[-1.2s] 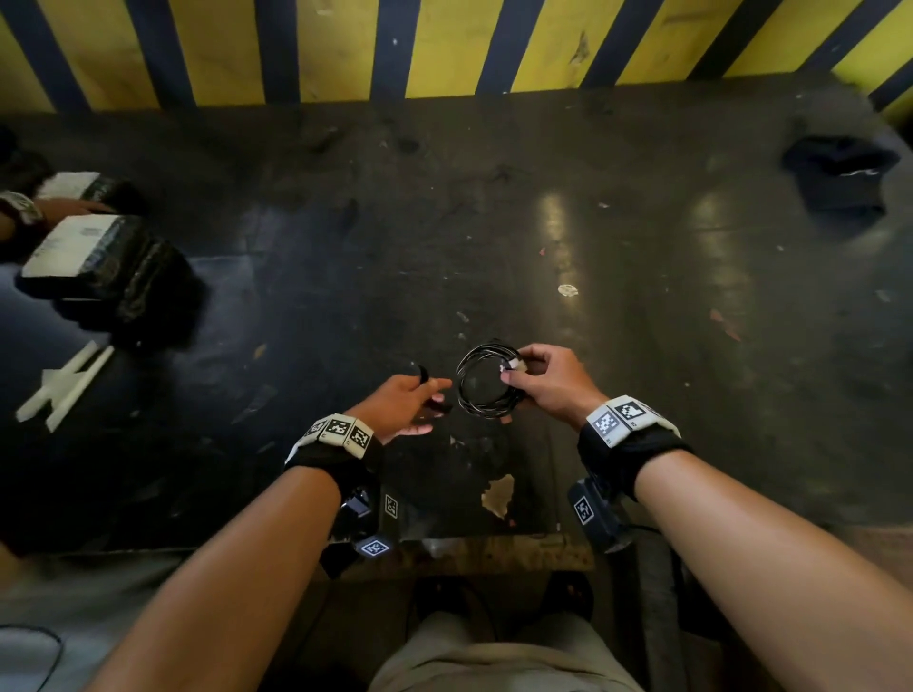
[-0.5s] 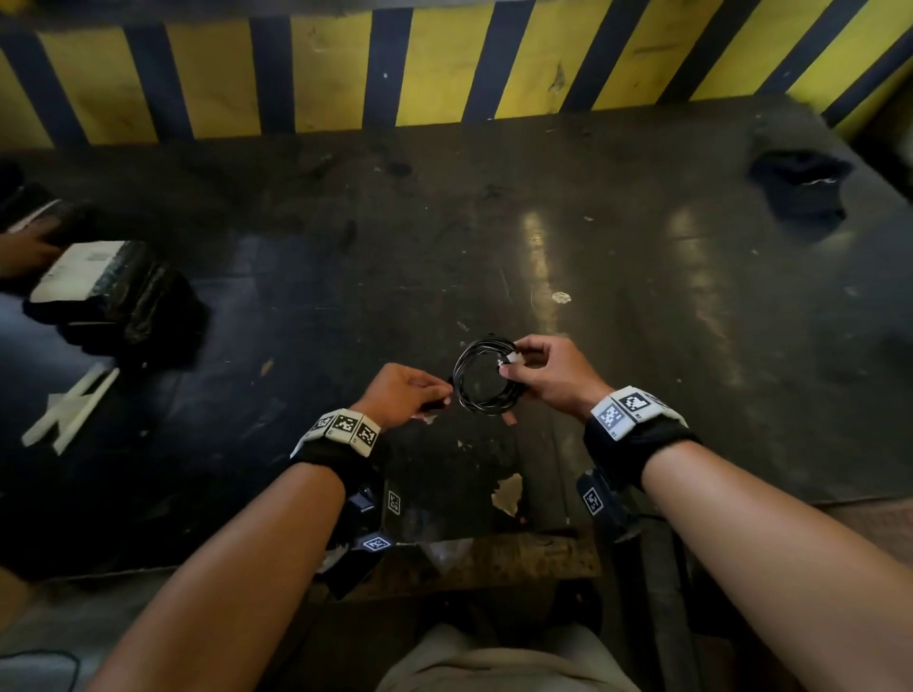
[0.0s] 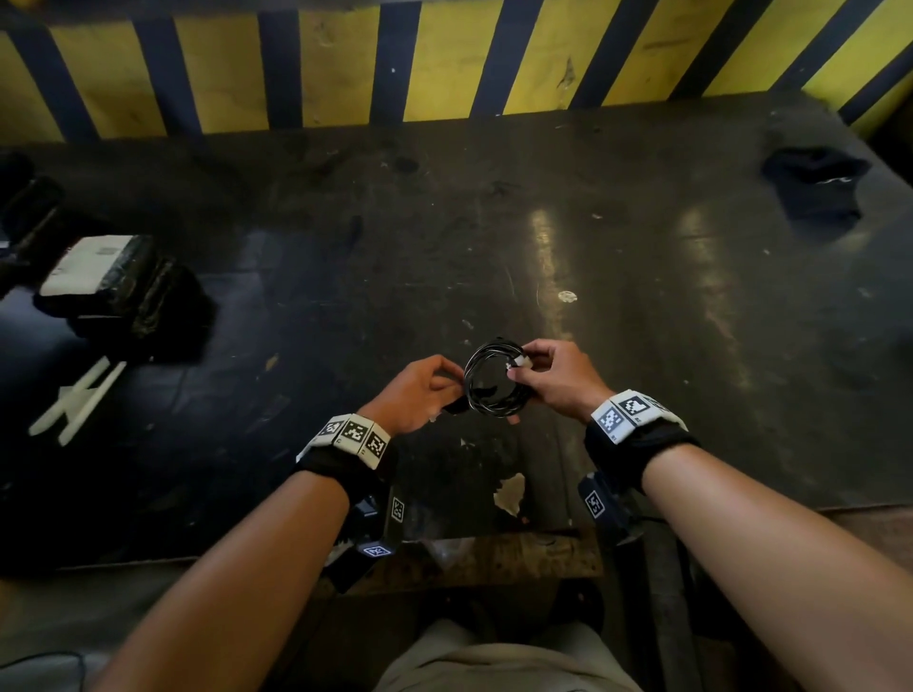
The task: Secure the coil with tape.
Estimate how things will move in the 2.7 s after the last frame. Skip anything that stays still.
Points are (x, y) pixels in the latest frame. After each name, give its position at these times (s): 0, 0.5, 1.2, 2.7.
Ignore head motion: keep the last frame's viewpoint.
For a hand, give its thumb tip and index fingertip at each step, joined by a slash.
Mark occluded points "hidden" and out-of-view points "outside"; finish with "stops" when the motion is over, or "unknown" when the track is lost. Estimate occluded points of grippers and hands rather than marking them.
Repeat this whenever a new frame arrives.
black tape strip: (465, 401) (485, 392) (497, 388) hidden
left hand: (462, 390)/(464, 379) (472, 402)/(469, 371) (483, 394)/(478, 375) (478, 398)/(468, 380)
right hand: (507, 373)/(513, 354) (514, 376)/(520, 361) (529, 370)/(533, 364) (499, 385)/(508, 374)

